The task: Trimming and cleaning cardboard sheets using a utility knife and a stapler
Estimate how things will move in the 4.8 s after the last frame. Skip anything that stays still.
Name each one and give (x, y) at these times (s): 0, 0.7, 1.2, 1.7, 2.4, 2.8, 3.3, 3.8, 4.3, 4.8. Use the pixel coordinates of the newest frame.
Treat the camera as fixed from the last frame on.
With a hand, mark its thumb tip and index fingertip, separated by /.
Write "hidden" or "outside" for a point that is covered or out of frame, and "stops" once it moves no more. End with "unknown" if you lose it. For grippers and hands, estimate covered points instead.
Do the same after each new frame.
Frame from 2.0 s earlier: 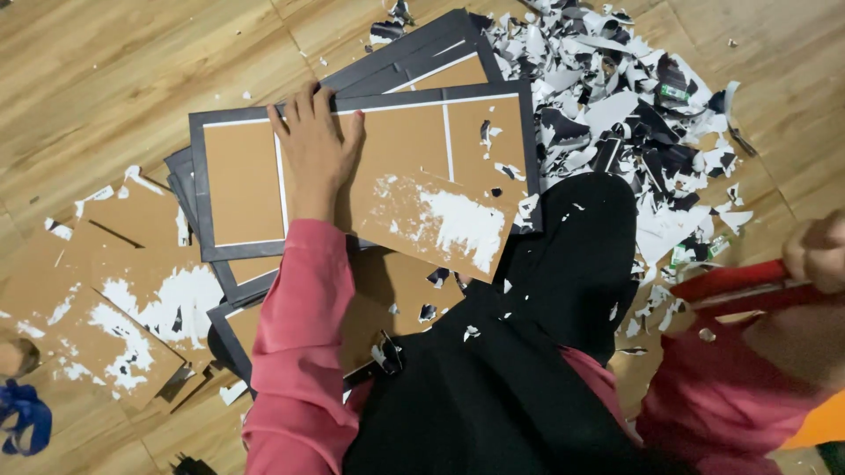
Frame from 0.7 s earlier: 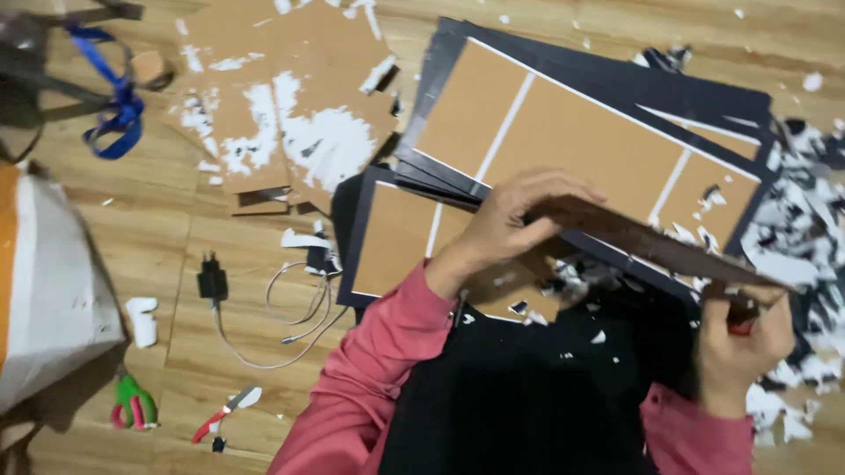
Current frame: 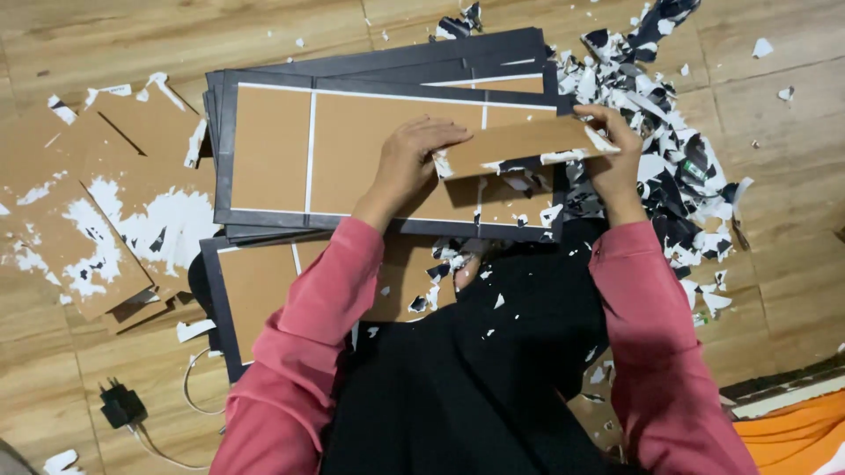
small cardboard piece with white paper residue: (526, 145) (508, 187) (483, 253) (440, 203) (444, 210) (447, 216) stops
red utility knife: (657, 195) (594, 189) (581, 277) (523, 271) (497, 251) (508, 259) (512, 252) (512, 248) (511, 249) (557, 238)
left hand: (447, 150)/(468, 135) (430, 180)/(468, 149) (428, 255)/(423, 220) (440, 206)/(418, 152) (459, 204)/(443, 159) (462, 212)/(439, 163) (465, 220)/(462, 176) (465, 219)/(472, 180) stops
right hand: (567, 128)/(576, 112) (577, 186)/(570, 169) (545, 270)/(552, 281) (530, 265)/(531, 230) (496, 254)/(486, 222) (505, 262)/(512, 222) (508, 258)/(509, 221) (513, 255)/(509, 221) (510, 256)/(508, 220) (551, 244)/(548, 211)

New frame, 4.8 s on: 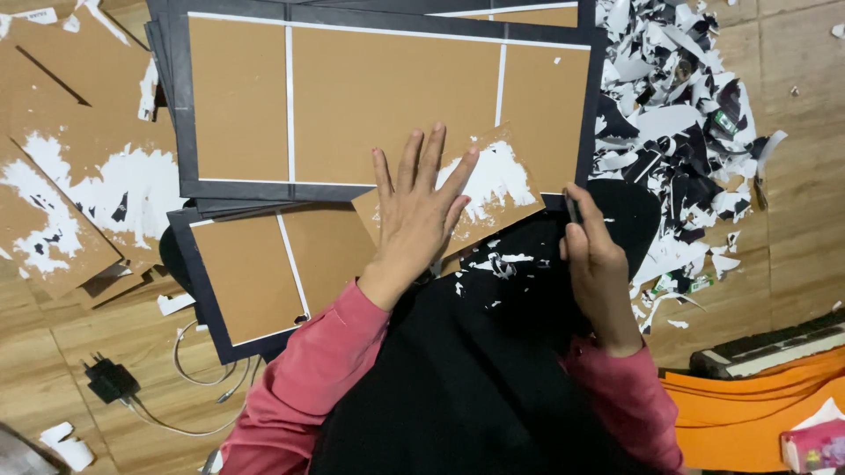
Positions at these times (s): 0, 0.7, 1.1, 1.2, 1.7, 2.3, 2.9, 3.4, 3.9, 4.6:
small cardboard piece with white paper residue: (449, 197) (449, 200) (449, 198) (448, 199) (447, 199) (446, 197) (444, 204) (444, 211) (451, 223) (471, 239)
red utility knife: (574, 219) (552, 216) (522, 225) (521, 226) (605, 209) (513, 231) (494, 237) (490, 251) (474, 251) (491, 258)
left hand: (470, 195)/(476, 152) (470, 197)/(477, 152) (471, 198)/(478, 152) (470, 198)/(477, 152) (470, 199)/(478, 153) (465, 253)/(477, 156) (463, 253)/(459, 152) (429, 243)/(418, 161) (435, 223)/(417, 214) (445, 232)/(443, 216)
right hand: (567, 227)/(565, 187) (557, 221)/(555, 180) (522, 240)/(523, 195) (520, 234)/(516, 194) (599, 212)/(603, 168) (515, 241)/(505, 202) (493, 237)/(483, 200) (488, 261)/(488, 212) (474, 263)/(465, 217) (490, 270)/(476, 227)

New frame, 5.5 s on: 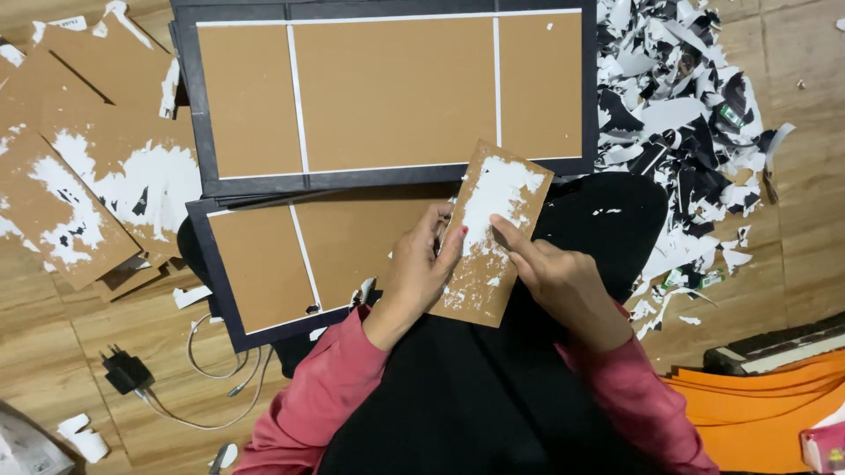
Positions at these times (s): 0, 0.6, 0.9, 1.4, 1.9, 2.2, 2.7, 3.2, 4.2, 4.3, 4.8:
small cardboard piece with white paper residue: (488, 234) (490, 231) (488, 237) (368, 214) (365, 214) (405, 197) (426, 227) (437, 252) (447, 263) (431, 252) (427, 228)
red utility knife: (508, 245) (509, 245) (634, 197) (527, 255) (488, 277) (516, 256) (508, 265) (560, 246) (595, 241) (687, 223) (521, 259)
left hand: (463, 231)/(460, 216) (465, 227)/(462, 211) (458, 230)/(458, 214) (419, 207)/(448, 193) (422, 197)/(441, 171) (371, 205)/(388, 186) (428, 208)/(420, 214) (445, 231)/(438, 231) (451, 254)/(451, 241) (438, 247)/(442, 232) (436, 215)/(425, 208)
right hand: (508, 254)/(488, 215) (517, 252)/(496, 219) (626, 207)/(627, 162) (512, 255)/(516, 205) (458, 272)/(464, 266) (485, 250)/(487, 251) (483, 253)/(474, 249) (517, 229)/(520, 238) (576, 215)/(572, 214) (649, 178)/(641, 185) (494, 246)/(490, 223)

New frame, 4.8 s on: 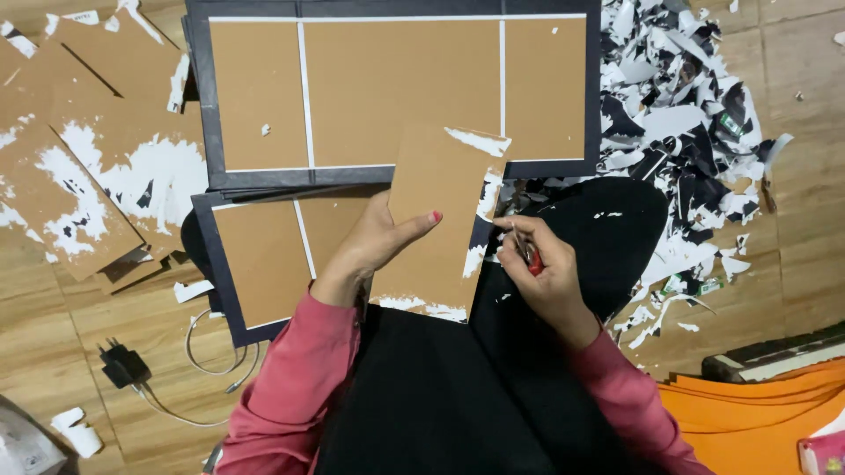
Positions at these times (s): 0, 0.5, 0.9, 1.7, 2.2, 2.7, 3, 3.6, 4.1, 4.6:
small cardboard piece with white paper residue: (438, 224) (458, 251) (463, 259) (450, 225) (448, 223) (472, 253) (452, 244) (444, 255) (439, 254) (434, 247)
red utility knife: (531, 257) (544, 277) (630, 241) (762, 187) (543, 265) (556, 264) (558, 251) (597, 247) (597, 240) (585, 205)
left hand: (447, 211)/(436, 205) (460, 227)/(466, 224) (471, 236)/(474, 236) (454, 225)/(457, 201) (444, 224)/(439, 219) (463, 262)/(472, 245) (460, 252)/(453, 245) (454, 258)/(447, 251) (452, 254)/(446, 248) (441, 244)/(434, 234)
right hand: (504, 244)/(500, 220) (504, 250)/(501, 238) (536, 289)/(516, 260) (712, 144)/(704, 158) (516, 250)/(510, 231) (510, 240)/(515, 239) (523, 243)/(544, 201) (526, 225)/(505, 192) (524, 226)/(501, 199) (582, 215)/(588, 171)

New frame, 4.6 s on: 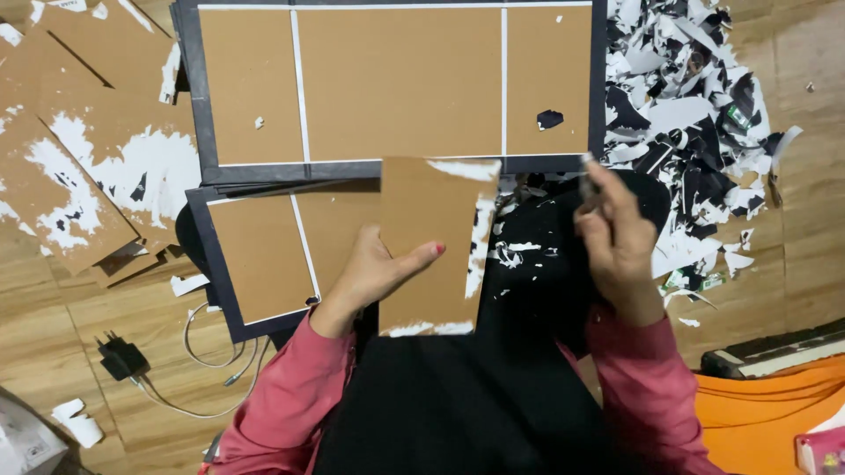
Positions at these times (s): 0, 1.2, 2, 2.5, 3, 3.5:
small cardboard piece with white paper residue: (436, 247) (369, 194) (416, 267) (389, 220) (360, 197) outside
red utility knife: (591, 205) (547, 257) (518, 251) (522, 229) (501, 217) (440, 221)
left hand: (443, 244)/(436, 234) (378, 208)/(333, 184) (437, 264)/(434, 254) (395, 234)/(365, 220) (355, 208)/(332, 197) outside
right hand: (589, 215)/(595, 169) (514, 234)/(510, 228) (501, 201)/(501, 203) (497, 192)/(504, 186) (473, 186)/(480, 167) (419, 195)/(417, 186)

